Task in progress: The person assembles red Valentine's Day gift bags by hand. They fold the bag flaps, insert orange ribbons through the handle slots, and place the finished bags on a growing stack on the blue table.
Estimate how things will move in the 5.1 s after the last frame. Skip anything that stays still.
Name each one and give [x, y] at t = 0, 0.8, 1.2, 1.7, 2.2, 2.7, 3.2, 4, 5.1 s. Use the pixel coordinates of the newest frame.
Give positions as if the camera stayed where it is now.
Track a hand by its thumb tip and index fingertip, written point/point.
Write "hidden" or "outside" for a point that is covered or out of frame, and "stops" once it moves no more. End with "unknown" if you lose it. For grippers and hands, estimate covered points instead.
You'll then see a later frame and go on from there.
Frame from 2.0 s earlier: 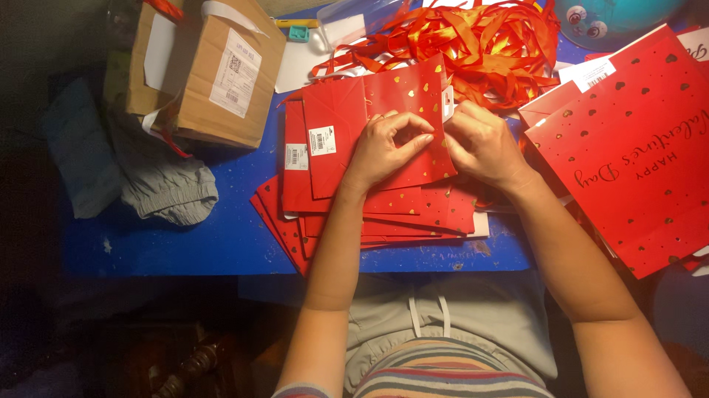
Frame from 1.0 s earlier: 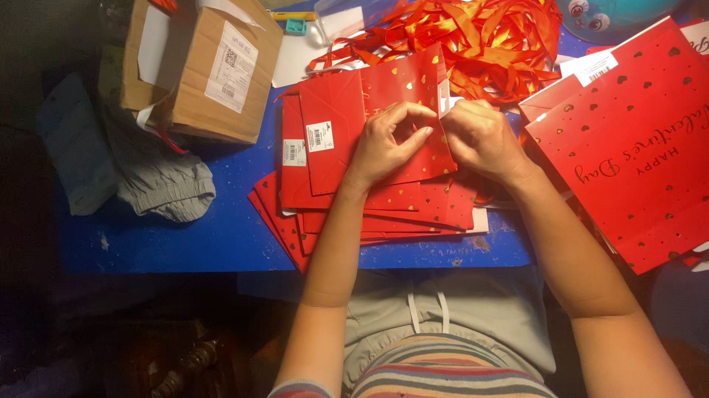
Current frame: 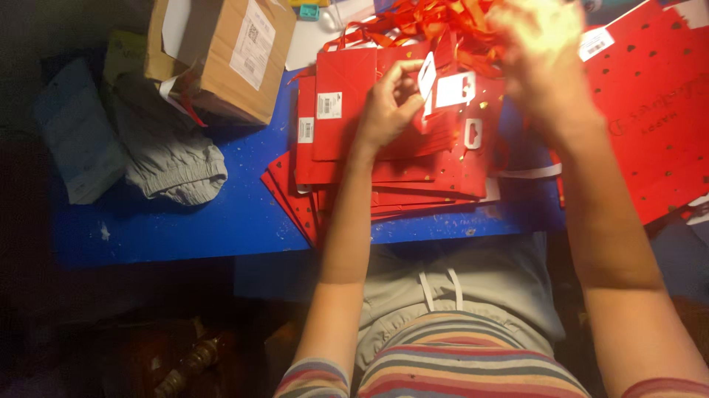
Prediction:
small red Valentine's gift bag: [382, 102] [396, 145] [386, 114] [382, 114] [388, 106] stops
orange-red ribbon handle: hidden [443, 122] [436, 106] [428, 87] [435, 82] [436, 83] [441, 97] stops
left hand: [424, 92]/[428, 60] [450, 98]/[430, 104] [450, 96]/[440, 101] [448, 82]/[441, 68] [446, 83]/[446, 65] [446, 82]/[448, 68] [445, 86]/[447, 66] [435, 82]/[436, 63] [437, 73]/[441, 59]
right hand: [512, 52]/[496, 28] [471, 107]/[461, 103] [473, 89]/[468, 85] [448, 79]/[439, 57] [443, 92]/[435, 78] [442, 85]/[439, 77] [456, 74]/[455, 60] [452, 82]/[452, 70] [451, 82]/[448, 74]

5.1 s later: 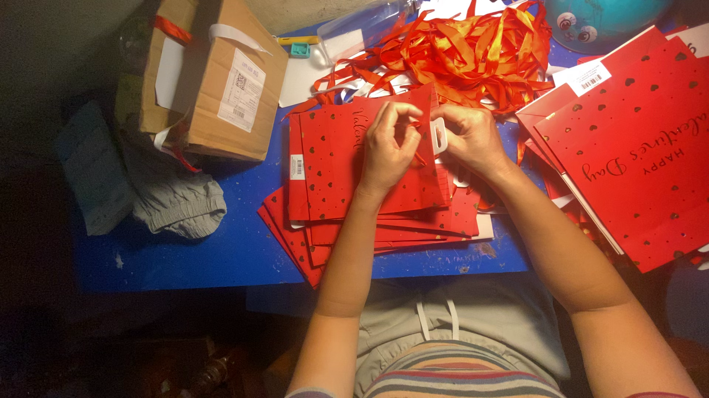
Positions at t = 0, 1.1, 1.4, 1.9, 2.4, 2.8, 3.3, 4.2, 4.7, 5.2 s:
right hand: [432, 129]/[429, 120] [431, 126]/[430, 118] [431, 127]/[431, 117] [441, 120]/[435, 117] [447, 108]/[440, 110] [438, 126]/[434, 113] stops

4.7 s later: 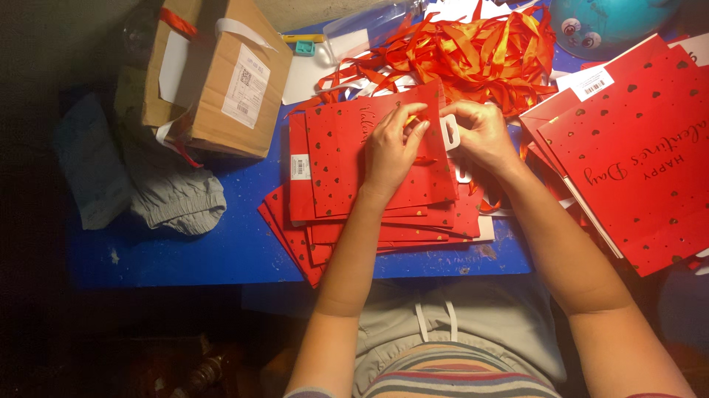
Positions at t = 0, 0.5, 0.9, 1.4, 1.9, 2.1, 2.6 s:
left hand: [426, 122]/[421, 113] [420, 118]/[416, 112] [430, 123]/[427, 113] [418, 117]/[413, 118] [426, 125]/[418, 119] [421, 120]/[414, 114] [444, 121]/[447, 97]

